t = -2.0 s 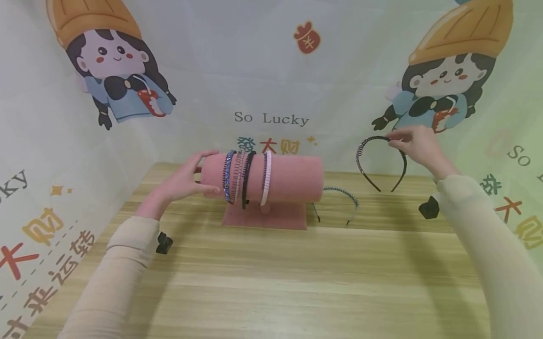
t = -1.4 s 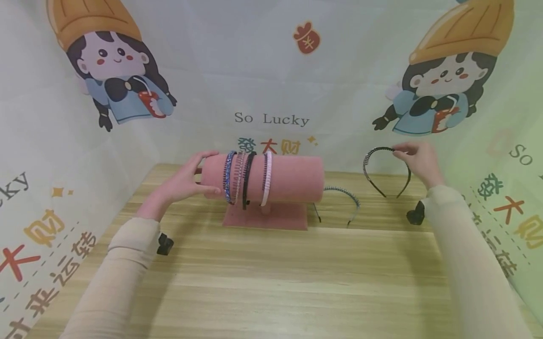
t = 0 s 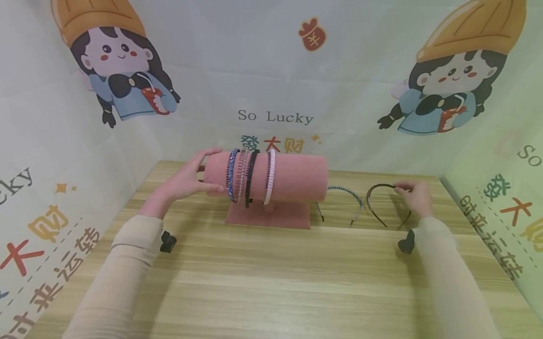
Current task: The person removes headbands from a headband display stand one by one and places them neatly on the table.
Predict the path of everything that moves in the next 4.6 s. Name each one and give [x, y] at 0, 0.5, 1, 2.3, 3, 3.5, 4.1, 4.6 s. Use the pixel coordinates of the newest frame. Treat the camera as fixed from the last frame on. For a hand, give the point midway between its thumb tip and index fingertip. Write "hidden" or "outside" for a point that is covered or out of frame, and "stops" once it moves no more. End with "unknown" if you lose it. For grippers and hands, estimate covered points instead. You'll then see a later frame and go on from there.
thin black headband: [386, 186] [384, 191] [383, 192] [375, 191] stops
right hand: [380, 185] [378, 190] [378, 193] [373, 192] [371, 184] [370, 169] [356, 146] [332, 133]

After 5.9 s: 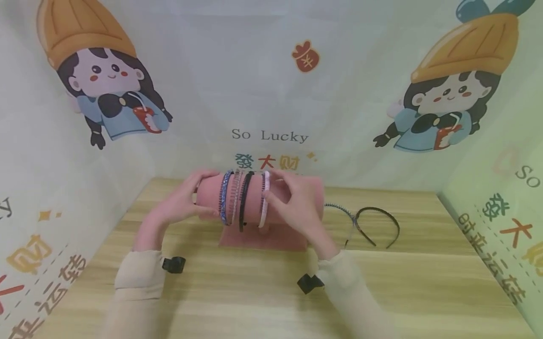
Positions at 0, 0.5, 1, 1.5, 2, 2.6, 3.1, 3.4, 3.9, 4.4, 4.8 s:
pale pink headband: [266, 192] [266, 194] [267, 192] [275, 185] [275, 184] [277, 183] [281, 182] [280, 181] [282, 182] [289, 179] [290, 176]
right hand: [260, 179] [255, 185] [255, 188] [265, 181] [264, 182] [267, 182] [271, 184] [271, 184] [272, 183] [279, 182] [280, 177]

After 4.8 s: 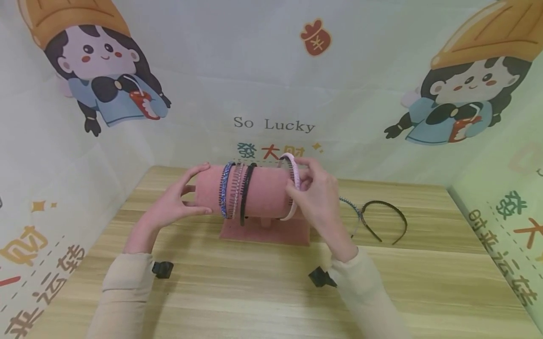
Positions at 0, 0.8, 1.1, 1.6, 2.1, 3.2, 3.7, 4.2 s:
pale pink headband: [295, 169] [290, 164] [289, 160] [291, 163] [295, 157] [322, 157] [337, 152] [344, 147]
right hand: [284, 171] [276, 165] [276, 161] [276, 161] [279, 159] [305, 161] [319, 157] [327, 153]

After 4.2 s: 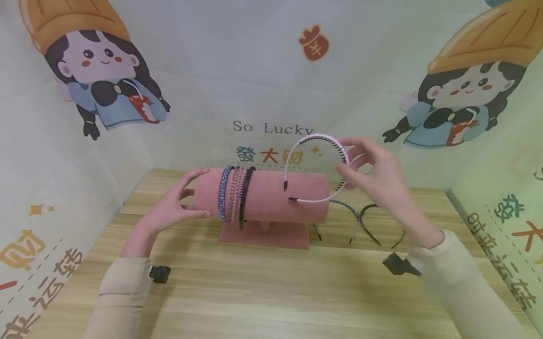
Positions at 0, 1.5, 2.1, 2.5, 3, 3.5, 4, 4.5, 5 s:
pale pink headband: [343, 151] [419, 127] [446, 131] [453, 148] [449, 175] [443, 194] [437, 207] [427, 209] [425, 210]
right hand: [326, 157] [413, 136] [434, 135] [435, 150] [433, 175] [428, 194] [422, 207] [415, 210] [417, 213]

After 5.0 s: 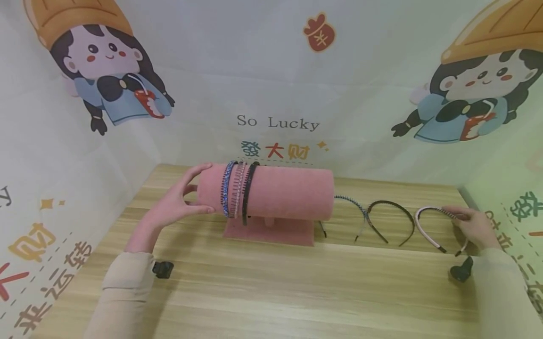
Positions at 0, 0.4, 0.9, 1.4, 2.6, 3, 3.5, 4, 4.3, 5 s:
pale pink headband: [435, 208] [436, 209] [441, 219] stops
right hand: [427, 211] [425, 212] [428, 207] [433, 198] [415, 153] [403, 144] [381, 136] [354, 134] [336, 137] [291, 144]

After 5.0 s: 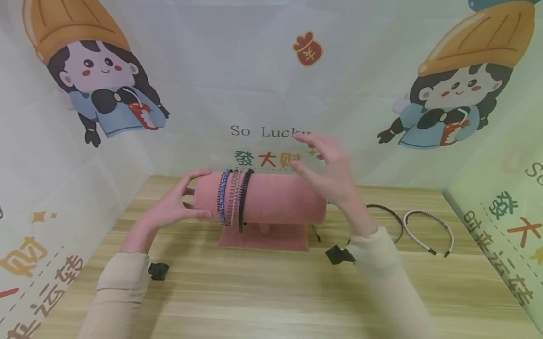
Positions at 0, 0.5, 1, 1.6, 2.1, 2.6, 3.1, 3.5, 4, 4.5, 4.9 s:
thick black toothed headband: [243, 192] [243, 192] [243, 192] [243, 192] [244, 190] [249, 190] [251, 190] [256, 187] [259, 181] [272, 175] [279, 169]
right hand: [285, 151] [257, 160] [244, 170] [239, 179] [236, 184] [241, 187] [240, 190] [247, 186] [254, 180] [265, 182] [271, 177]

